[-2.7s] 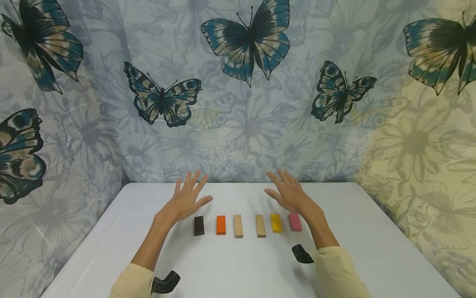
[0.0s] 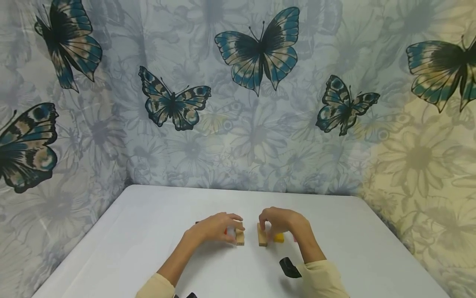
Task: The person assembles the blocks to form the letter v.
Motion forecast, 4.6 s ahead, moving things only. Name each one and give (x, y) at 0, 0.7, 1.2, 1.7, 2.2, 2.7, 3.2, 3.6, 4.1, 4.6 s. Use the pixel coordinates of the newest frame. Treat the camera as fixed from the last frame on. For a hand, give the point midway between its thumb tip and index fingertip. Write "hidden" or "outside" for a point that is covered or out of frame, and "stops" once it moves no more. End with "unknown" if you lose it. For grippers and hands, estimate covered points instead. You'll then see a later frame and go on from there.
plain wooden block: (262, 234) (262, 236) (261, 236) (261, 237) (258, 237) (253, 238) stops
right hand: (272, 239) (270, 240) (272, 238) (272, 239) (266, 240) (261, 240) stops

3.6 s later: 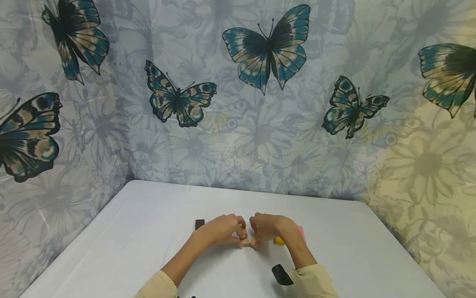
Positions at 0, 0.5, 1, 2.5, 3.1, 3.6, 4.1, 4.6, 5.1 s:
right hand: (262, 242) (263, 243) (263, 242) (264, 229) (285, 228) (286, 232) (286, 238) (287, 240) (286, 241)

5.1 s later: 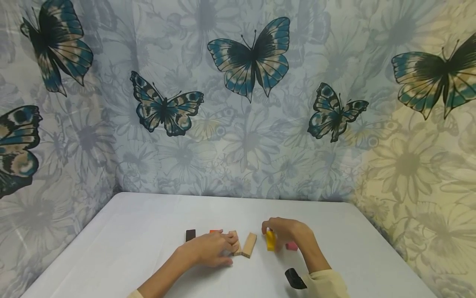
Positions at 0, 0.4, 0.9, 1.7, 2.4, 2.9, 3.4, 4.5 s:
yellow block: (271, 240) (271, 240) (270, 238) (261, 222) (257, 228) stops
right hand: (278, 246) (277, 246) (276, 244) (266, 226) (263, 230) (265, 232) stops

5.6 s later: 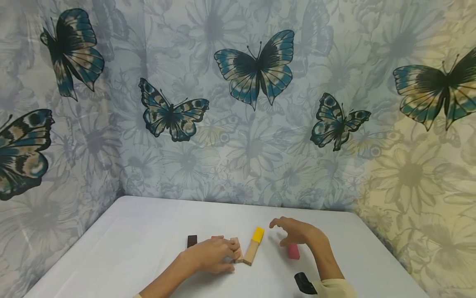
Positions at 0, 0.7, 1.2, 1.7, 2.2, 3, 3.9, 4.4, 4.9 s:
pink block: (292, 250) (292, 250) (292, 248) (292, 247) (291, 246) (291, 246) (280, 227) (268, 217) (264, 222)
right hand: (282, 240) (299, 251) (299, 252) (299, 252) (299, 253) (298, 251) (285, 232) (272, 220) (269, 225)

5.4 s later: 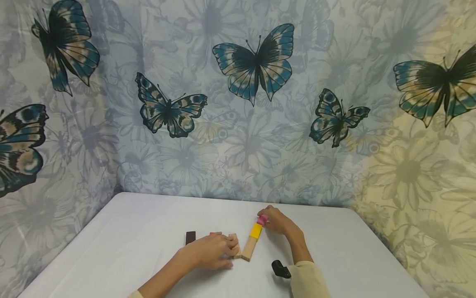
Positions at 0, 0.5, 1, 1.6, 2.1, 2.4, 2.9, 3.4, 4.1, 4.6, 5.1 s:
left hand: (240, 263) (241, 263) (241, 263) (240, 263) (241, 262) (241, 263) (240, 263) (241, 263) (242, 262) (243, 261) (229, 237)
right hand: (268, 223) (266, 223) (267, 223) (267, 224) (267, 224) (267, 222) (268, 217) (268, 231) stops

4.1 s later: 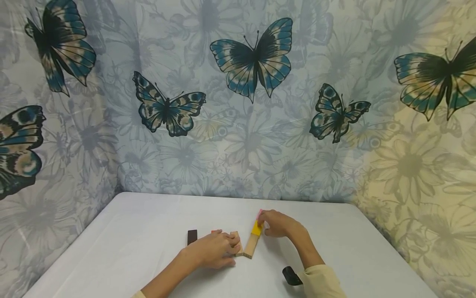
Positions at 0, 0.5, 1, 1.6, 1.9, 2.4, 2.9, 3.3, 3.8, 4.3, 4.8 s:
orange block: (216, 232) (216, 232) (216, 232) (216, 232) (216, 243) (216, 243) (216, 243) (219, 236) (233, 224) stops
left hand: (243, 260) (244, 259) (230, 236) (221, 242) (225, 248) (225, 247) (224, 247) (227, 238) (240, 227) (241, 229) (241, 232)

